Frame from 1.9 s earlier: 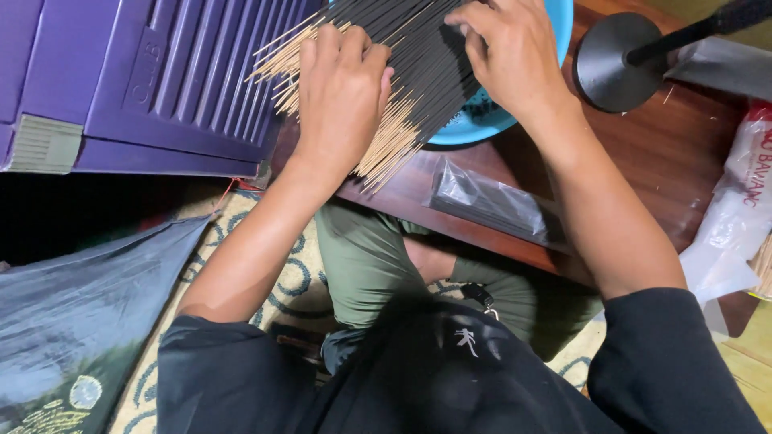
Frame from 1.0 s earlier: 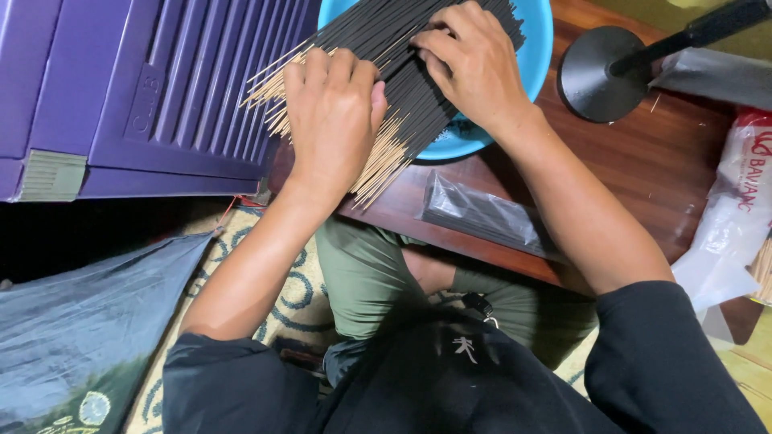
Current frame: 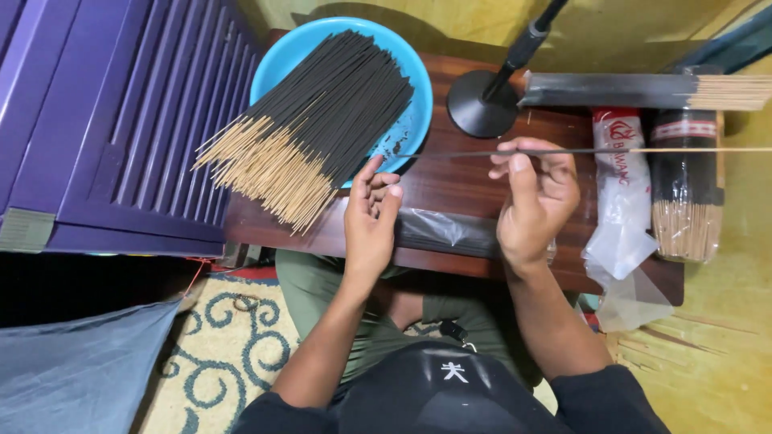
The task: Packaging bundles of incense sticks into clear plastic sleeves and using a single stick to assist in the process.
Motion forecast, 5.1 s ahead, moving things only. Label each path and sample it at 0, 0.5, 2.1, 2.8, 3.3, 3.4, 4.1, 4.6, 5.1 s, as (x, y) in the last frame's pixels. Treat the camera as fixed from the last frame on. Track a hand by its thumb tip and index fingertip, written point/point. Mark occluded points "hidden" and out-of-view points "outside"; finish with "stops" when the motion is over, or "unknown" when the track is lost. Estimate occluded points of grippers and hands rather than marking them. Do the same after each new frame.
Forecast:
single black incense stick: (579, 151) (620, 202) (608, 248) (656, 309) (642, 295) (641, 295) (608, 272) (603, 269) (562, 258)
clear plastic sleeve partly filled with incense sticks: (464, 234) (464, 234) (464, 234) (464, 234) (411, 236) (412, 237) (411, 238) (441, 247) (464, 244)
left hand: (397, 190)/(381, 159) (440, 216)/(441, 204) (486, 219)/(489, 205) (539, 235)/(537, 229) (540, 236)/(534, 234) (540, 237)/(534, 235) (537, 242)/(531, 241) (527, 241)/(523, 243) (524, 214)/(514, 218)
right hand: (517, 154)/(522, 142) (570, 207)/(572, 195) (704, 289)/(702, 277) (752, 379)/(734, 355) (737, 343)/(719, 325) (733, 341)/(719, 325) (679, 289)/(686, 281) (663, 284)/(664, 280) (611, 269)/(638, 255)

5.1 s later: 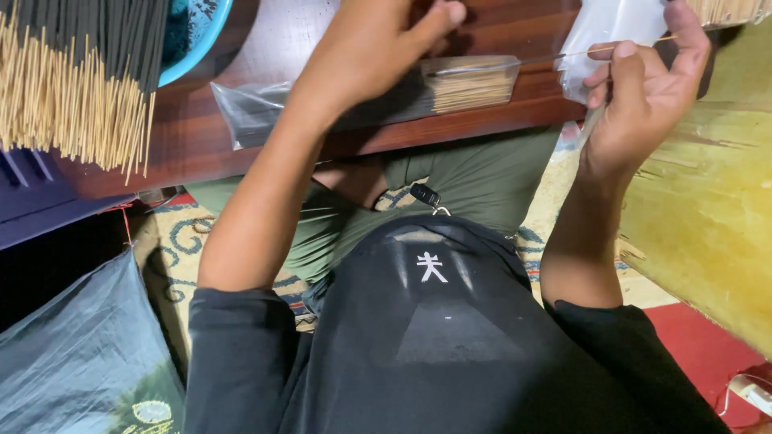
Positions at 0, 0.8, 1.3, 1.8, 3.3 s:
clear plastic sleeve partly filled with incense sticks: (376, 100) (363, 90) (358, 93) (363, 93) (361, 85)
left hand: (450, 13)/(444, 25) (253, 146)/(234, 130) (262, 147)/(234, 125) (288, 154)/(252, 126) (289, 141)/(250, 110)
right hand: (627, 50)/(676, 8) (551, 41)/(543, 26) (540, 41)/(537, 14) (535, 41)/(541, 8) (545, 57)/outside

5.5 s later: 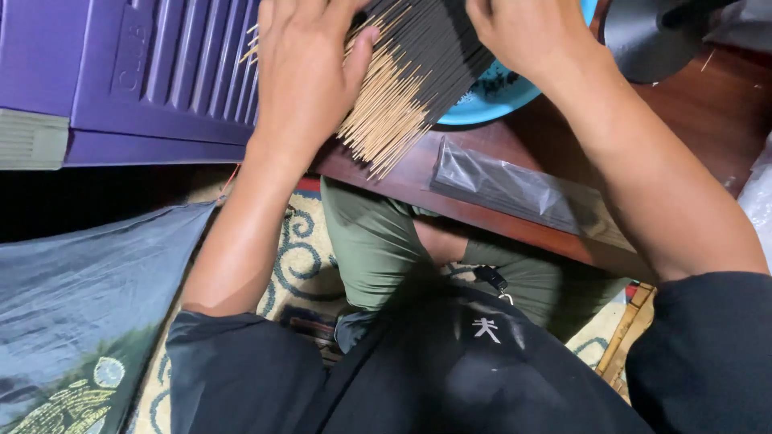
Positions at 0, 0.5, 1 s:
left hand: (371, 31)/outside (382, 11)/(374, 7) (380, 9)/outside

